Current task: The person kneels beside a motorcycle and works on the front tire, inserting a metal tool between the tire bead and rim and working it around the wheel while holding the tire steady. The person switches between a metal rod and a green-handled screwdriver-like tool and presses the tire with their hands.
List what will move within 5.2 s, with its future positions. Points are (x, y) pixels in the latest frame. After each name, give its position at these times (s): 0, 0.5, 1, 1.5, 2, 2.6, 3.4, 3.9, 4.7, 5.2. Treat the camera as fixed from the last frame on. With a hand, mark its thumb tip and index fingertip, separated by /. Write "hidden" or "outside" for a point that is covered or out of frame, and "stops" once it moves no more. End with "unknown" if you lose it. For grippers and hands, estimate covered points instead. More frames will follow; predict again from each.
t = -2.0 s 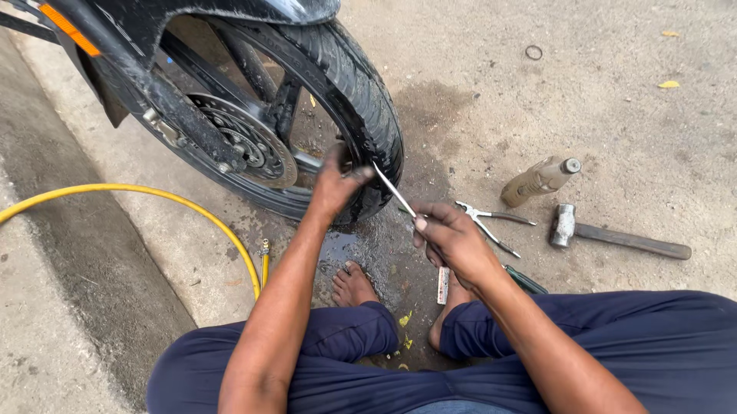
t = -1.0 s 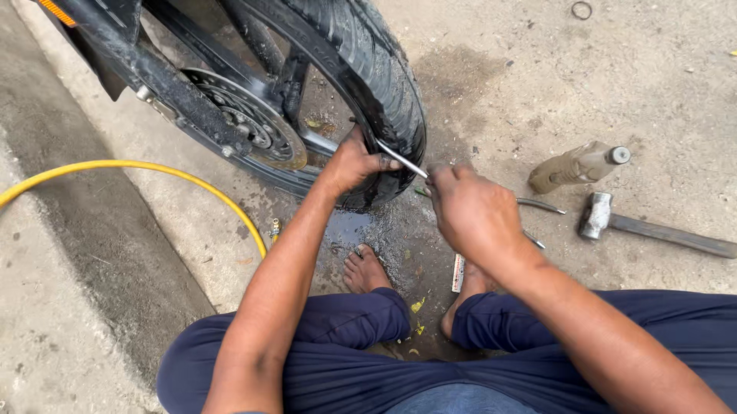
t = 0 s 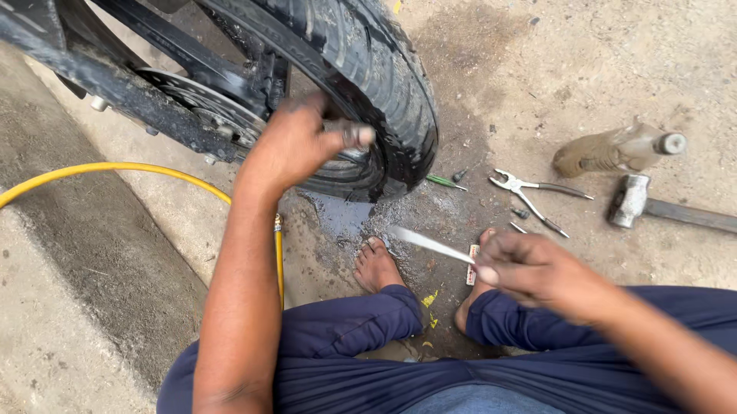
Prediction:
metal tire lever with red handle: (447, 251) (397, 180) (390, 186) (430, 142) (420, 121) (428, 154) (440, 204) (439, 184) (440, 152) (436, 146)
left hand: (361, 146)/(336, 115) (383, 120)/(364, 84) (390, 114)/(369, 81) (382, 104)/(365, 75) (371, 111)/(351, 89) (405, 170)/(376, 119) (405, 115)/(374, 60) (407, 114)/(392, 84) (426, 157)/(398, 121) (422, 152)/(393, 121)
right hand: (474, 264)/(476, 271) (411, 217)/(408, 192) (376, 210)/(378, 184) (454, 172)/(469, 151) (464, 117)/(495, 98) (417, 41)/(430, 67) (458, 243)/(461, 212) (440, 206)/(436, 179) (479, 174)/(477, 149) (477, 158)/(475, 138)

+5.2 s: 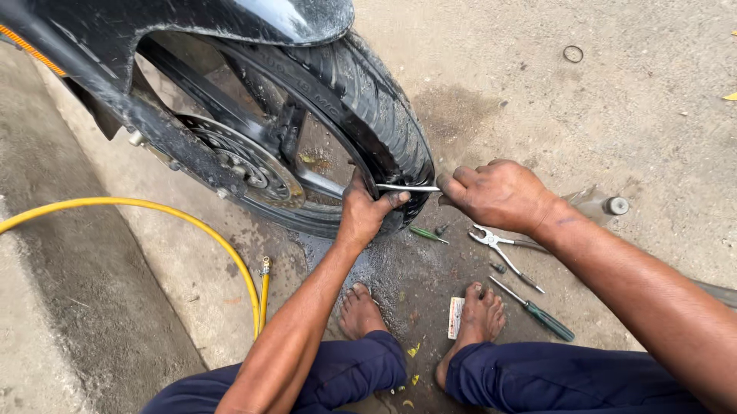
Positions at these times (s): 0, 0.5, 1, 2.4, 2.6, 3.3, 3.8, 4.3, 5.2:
metal tire lever with red handle: (419, 189) (418, 192) (420, 192) (385, 168) (381, 167) (394, 111) (411, 96) (403, 101) (411, 235)
left hand: (408, 194)/(383, 168) (407, 197)/(382, 175) (406, 195)/(380, 169) (354, 91)/(319, 61) (355, 81)/(313, 43) (404, 148)/(403, 112) (409, 140)/(382, 118) (403, 134)/(384, 106) (397, 176)/(368, 138)
right hand: (455, 200)/(453, 183) (457, 202)/(449, 185) (454, 200)/(455, 186) (377, 174)/(374, 172) (374, 188)/(368, 173) (437, 128)/(460, 115) (465, 71)/(454, 48) (435, 109)/(456, 73) (420, 269)/(422, 252)

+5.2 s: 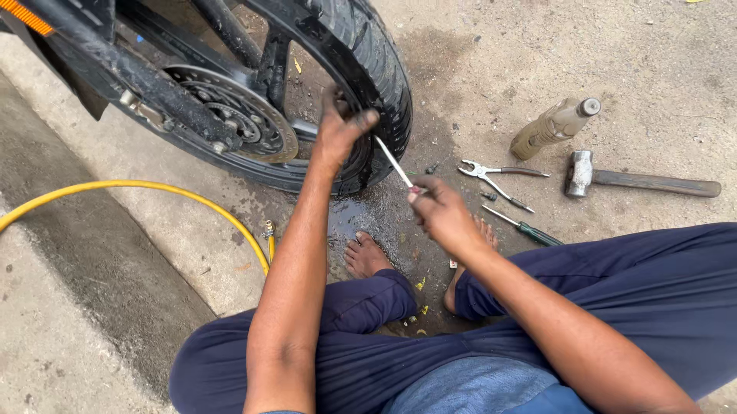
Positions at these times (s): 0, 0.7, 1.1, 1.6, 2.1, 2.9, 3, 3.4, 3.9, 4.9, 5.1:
metal tire lever with red handle: (400, 170) (379, 177) (398, 157) (405, 134) (410, 15) (423, 102) (406, 96) (391, 56) (395, 29) (426, 149) (401, 159)
left hand: (378, 112)/(345, 81) (387, 122)/(375, 103) (386, 122)/(371, 100) (377, 121)/(362, 113) (364, 155)/(343, 126) (335, 63)/(312, 58) (339, 35)/(330, 26) (340, 21)/(346, 11) (345, 16)/(340, 6) (334, 125)/(321, 114) (376, 171)/(344, 141)
right hand: (413, 199)/(412, 186) (369, 195)/(370, 179) (410, 183)/(420, 178) (421, 138)/(440, 124) (416, 31)/(430, 32) (459, 137)/(450, 106) (435, 130)/(430, 102) (419, 74)/(415, 57) (430, 35)/(444, 5) (463, 172)/(466, 163) (429, 198)/(429, 182)

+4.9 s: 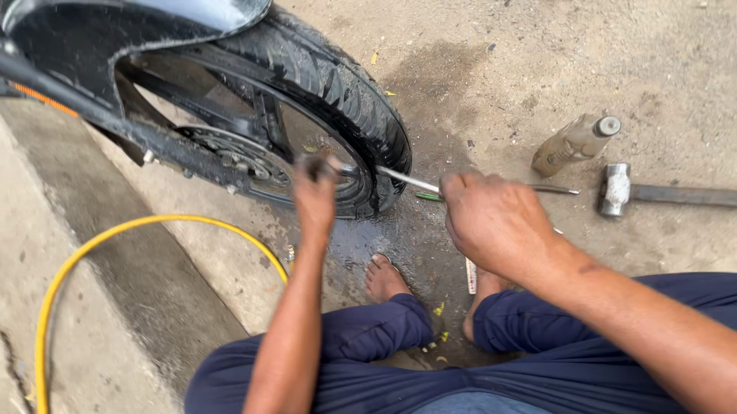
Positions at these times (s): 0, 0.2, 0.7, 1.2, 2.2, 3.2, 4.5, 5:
metal tire lever with red handle: (419, 184) (401, 191) (402, 176) (412, 189) (418, 189) (380, 121) (400, 160) (402, 158)
left hand: (335, 158)/(326, 147) (385, 197)/(352, 169) (392, 199)/(364, 175) (386, 197)/(346, 176) (402, 192)/(365, 168) (313, 103)/(304, 86) (315, 99)/(303, 81) (326, 123)/(313, 101)
right hand: (460, 206)/(462, 197) (431, 229)/(430, 213) (439, 184)/(439, 176) (451, 214)/(450, 204) (435, 202)/(444, 193) (419, 123)/(424, 110) (439, 165)/(439, 158) (435, 168)/(439, 158)

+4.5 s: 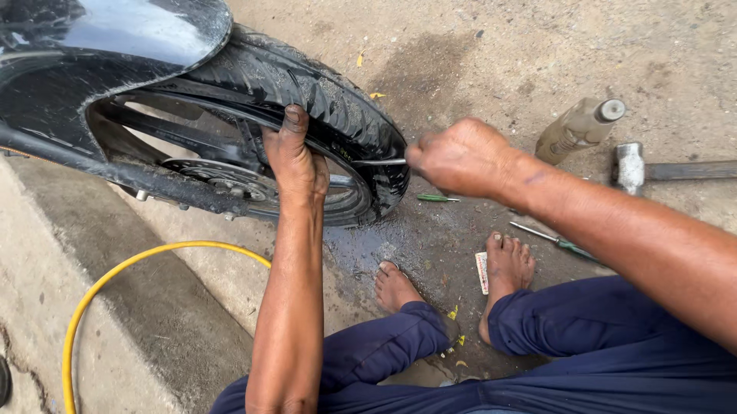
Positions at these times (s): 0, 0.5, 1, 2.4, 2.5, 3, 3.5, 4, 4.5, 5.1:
metal tire lever with red handle: (391, 162) (393, 161) (392, 165) (372, 207) (392, 212) (542, 231) (536, 248) stops
metal pliers: (532, 180) (532, 180) (532, 180) (532, 180) (532, 180) (532, 180) (532, 183) (524, 174) (411, 204) (349, 147)
left hand: (294, 111)/(283, 92) (311, 132)/(298, 111) (343, 166)/(321, 139) (386, 140)/(358, 128) (385, 146)/(370, 137) (388, 149)/(369, 136) (393, 150)/(373, 139) (386, 151)/(344, 129) (381, 196)/(376, 181) (323, 218)/(355, 179)
right hand: (434, 163)/(433, 154) (430, 166)/(433, 156) (424, 174)/(437, 161) (433, 192)/(448, 177) (463, 203)/(478, 191) (549, 213)/(581, 209) (541, 193)/(557, 175) (515, 190)/(531, 195) (409, 207)/(408, 213) (343, 128)/(347, 143)

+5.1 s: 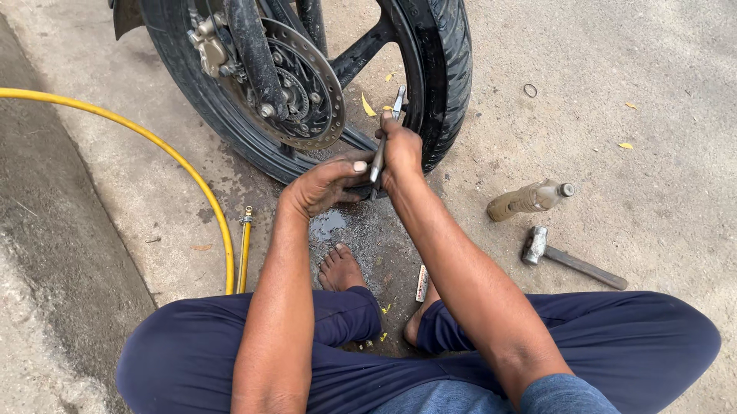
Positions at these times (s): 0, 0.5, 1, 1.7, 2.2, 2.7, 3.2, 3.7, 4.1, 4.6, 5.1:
metal pliers: (389, 129) (392, 132) (398, 128) (374, 112) (370, 126) (388, 140) (392, 137) (397, 206) (464, 236) (486, 239) (490, 240)
small black valve stem: (404, 108) (404, 108) (404, 108) (404, 108) (405, 111) hidden hidden hidden hidden (469, 215) (469, 215)
left hand: (359, 167)/(379, 156) (384, 174)/(397, 175) (375, 173)/(382, 188) (371, 179)/(381, 196) (368, 182)/(379, 200) (380, 191)/(391, 203) (399, 198)/(374, 189) (375, 241)/(365, 222) (409, 180)/(386, 138) (410, 162)/(396, 148) (423, 160)/(402, 126)
right hand: (389, 113)/(378, 127) (400, 142)/(396, 147) (401, 119)/(376, 124) (405, 121)/(389, 136) (393, 123)/(386, 143) (391, 123)/(388, 145) (383, 123)/(384, 141) (378, 205)/(385, 215) (452, 248)/(466, 248) (487, 240)/(497, 239) (468, 263)/(467, 264)

